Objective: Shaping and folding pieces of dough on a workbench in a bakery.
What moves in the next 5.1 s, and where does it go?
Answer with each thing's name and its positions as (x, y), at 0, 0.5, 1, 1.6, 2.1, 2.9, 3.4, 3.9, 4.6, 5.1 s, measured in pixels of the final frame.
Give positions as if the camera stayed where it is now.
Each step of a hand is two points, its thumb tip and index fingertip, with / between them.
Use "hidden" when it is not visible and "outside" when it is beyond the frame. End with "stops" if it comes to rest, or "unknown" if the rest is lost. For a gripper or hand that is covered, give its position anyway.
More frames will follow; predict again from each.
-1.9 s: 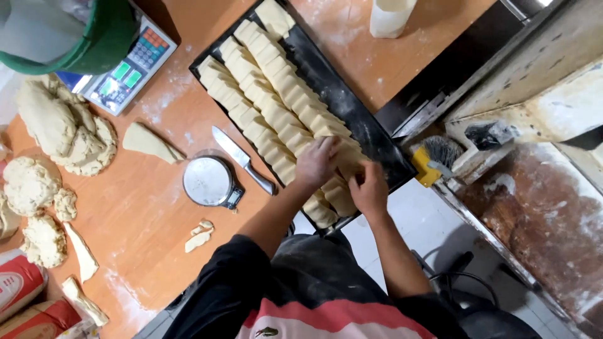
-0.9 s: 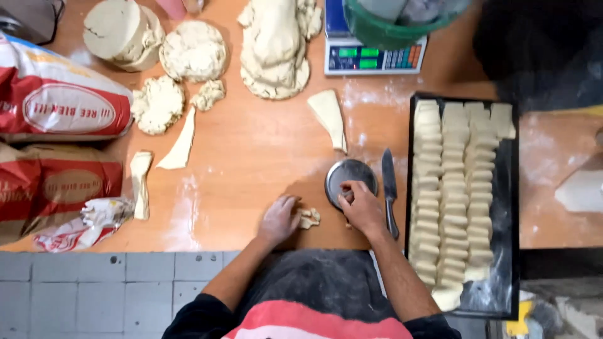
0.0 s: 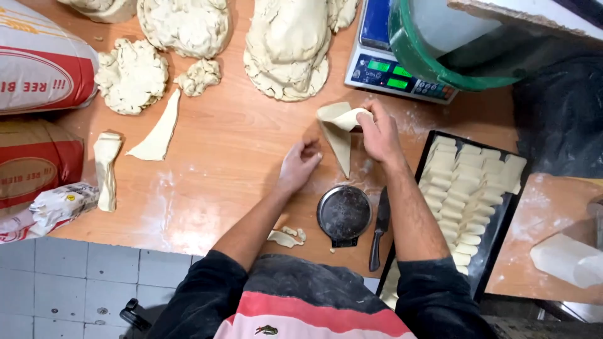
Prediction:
kitchen knife: (381, 226) (381, 226) (381, 226) (381, 226) (381, 226) (401, 238) (382, 288) (348, 232) (343, 223) (378, 243)
dough triangle: (343, 117) (328, 216) (349, 249) (377, 232) (378, 238) stops
left hand: (319, 154)/(316, 140) (330, 191)/(319, 187) (354, 216)/(340, 206) (358, 223)/(348, 203) (338, 240)/(329, 218) (319, 251)/(312, 238) (301, 274)/(302, 267) (341, 248)/(347, 229) (348, 238)/(356, 228) (323, 223)/(317, 225)
right hand: (358, 116)/(357, 113) (370, 227)/(358, 208) (376, 285)/(368, 285) (414, 256)/(410, 246) (405, 242)/(412, 235) (407, 272)/(409, 263) (382, 311)/(377, 315) (351, 265)/(355, 264) (341, 253)/(352, 246) (375, 268)/(386, 260)

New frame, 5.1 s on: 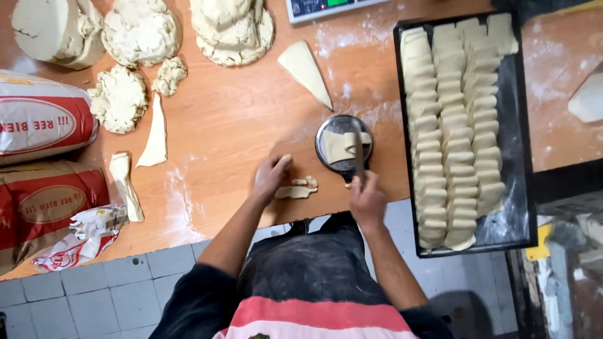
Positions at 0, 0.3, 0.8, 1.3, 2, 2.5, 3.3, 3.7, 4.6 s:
kitchen knife: (359, 162) (391, 150) (382, 150) (384, 161) stops
dough triangle: (343, 145) (343, 145) (343, 145) (340, 143) (379, 118) (483, 100) (501, 52) stops
dough triangle: (305, 71) (305, 71) (305, 71) (305, 71) (305, 71) (305, 71) (305, 71) (305, 71) (264, 81)
left hand: (288, 157)/(288, 164) (287, 179)/(285, 185) (315, 169)/(310, 174) (321, 155)/(321, 141) (364, 116)/(363, 108) (478, 76)/(479, 72) (509, 29)/(512, 18) (358, 114)/(358, 105) (255, 103)/(257, 103)
right hand: (353, 180)/(364, 170) (385, 174)/(397, 157) (384, 159)/(389, 144) (351, 147)/(350, 128) (430, 114)/(422, 112) (523, 89)/(516, 74) (533, 52)/(540, 46) (340, 61)/(338, 52) (261, 70)/(260, 60)

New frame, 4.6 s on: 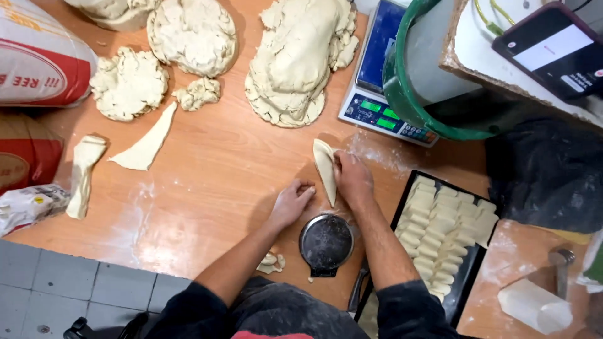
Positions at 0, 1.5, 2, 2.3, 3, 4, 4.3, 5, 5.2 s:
dough triangle: (326, 168) (358, 244) (356, 287) (361, 267) (355, 269) (355, 269) (355, 269) (355, 258) (353, 265)
left hand: (312, 188)/(311, 185) (371, 255)/(371, 247) (347, 247)/(336, 248) (336, 232)/(326, 227) (302, 304)/(308, 285) (312, 288)/(312, 283) (312, 295)/(309, 288) (360, 284)/(368, 275) (373, 295)/(376, 282)
right hand: (335, 166)/(337, 157) (354, 253)/(352, 228) (376, 313)/(371, 307) (406, 308)/(403, 310) (376, 308)/(376, 298) outside (351, 331)/(350, 323) (372, 289)/(370, 284) (381, 332)/(373, 327)

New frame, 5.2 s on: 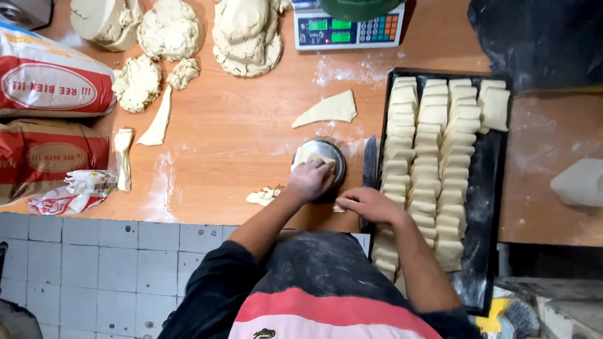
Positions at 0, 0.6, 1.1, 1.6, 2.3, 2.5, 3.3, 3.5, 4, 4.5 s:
dough triangle: (311, 157) (314, 159) (314, 159) (315, 162) (343, 148) (392, 139) (513, 118) (507, 119) stops
dough triangle: (328, 109) (328, 109) (328, 109) (328, 109) (328, 109) (328, 109) (328, 109) (328, 109) (344, 123) (331, 148)
left hand: (332, 176)/(332, 164) (273, 163)/(280, 165) (286, 183)/(284, 187) (299, 165)/(303, 147) (321, 138)/(323, 129) (386, 141)/(391, 133) (513, 98)/(537, 85) (493, 71)/(515, 59) (352, 107)/(352, 106) (318, 139)/(334, 116)
right hand: (340, 202)/(340, 206) (370, 181)/(369, 180) (328, 196)/(329, 185) (311, 168)/(325, 160) (395, 171)/(396, 168) (394, 149)/(392, 148) (504, 129)/(519, 133) (506, 124)/(518, 128) (458, 116)/(475, 106) (335, 156)/(333, 146)

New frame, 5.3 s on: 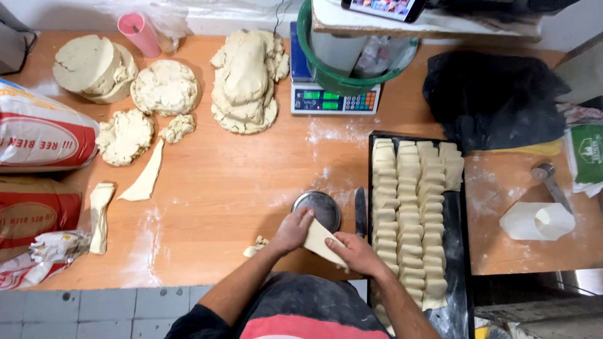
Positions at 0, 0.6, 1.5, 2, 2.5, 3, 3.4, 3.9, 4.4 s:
kitchen knife: (360, 218) (360, 218) (360, 218) (360, 218) (360, 218) (375, 222) (369, 230) (305, 228) (304, 222)
dough triangle: (323, 242) (327, 227) (329, 220) stops
left hand: (312, 212)/(313, 216) (301, 203)/(297, 204) (274, 248)/(270, 233) (281, 263)/(280, 238) (283, 263)/(283, 234) (287, 261)/(284, 235) (291, 245)/(285, 226) (296, 226)/(303, 207) (297, 226)/(302, 210)
right hand: (327, 240)/(326, 248) (360, 240)/(362, 242) (335, 241)/(340, 238) (343, 268)/(346, 265) (366, 250)/(370, 249) (363, 251)/(376, 234) (361, 246)/(375, 239) (301, 243)/(313, 238) (294, 245)/(309, 239)

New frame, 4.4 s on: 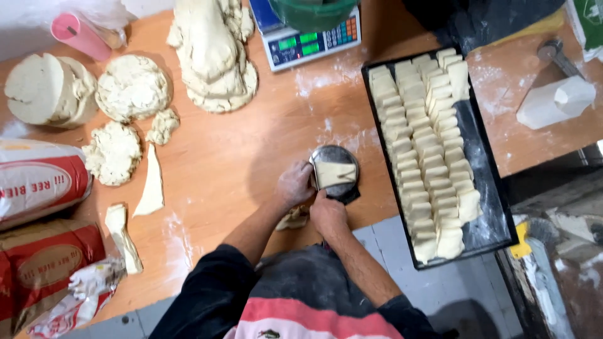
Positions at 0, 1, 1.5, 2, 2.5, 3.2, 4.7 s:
kitchen knife: (317, 181) (392, 167) (383, 169) (381, 181) stops
dough triangle: (334, 174) (334, 174) (334, 174) (334, 174) (342, 161) (332, 163) (337, 166)
left hand: (311, 188)/(310, 171) (275, 185)/(283, 194) (300, 196)/(302, 195) (306, 205)/(308, 214) (308, 201)/(300, 200) (350, 177)/(345, 162) (307, 207)/(304, 200)
right hand: (313, 207)/(325, 197) (384, 175)/(397, 164) (373, 183)/(384, 165) (370, 173)/(374, 167) (354, 166)/(354, 152) (351, 166)/(350, 164) (386, 159)/(381, 158)

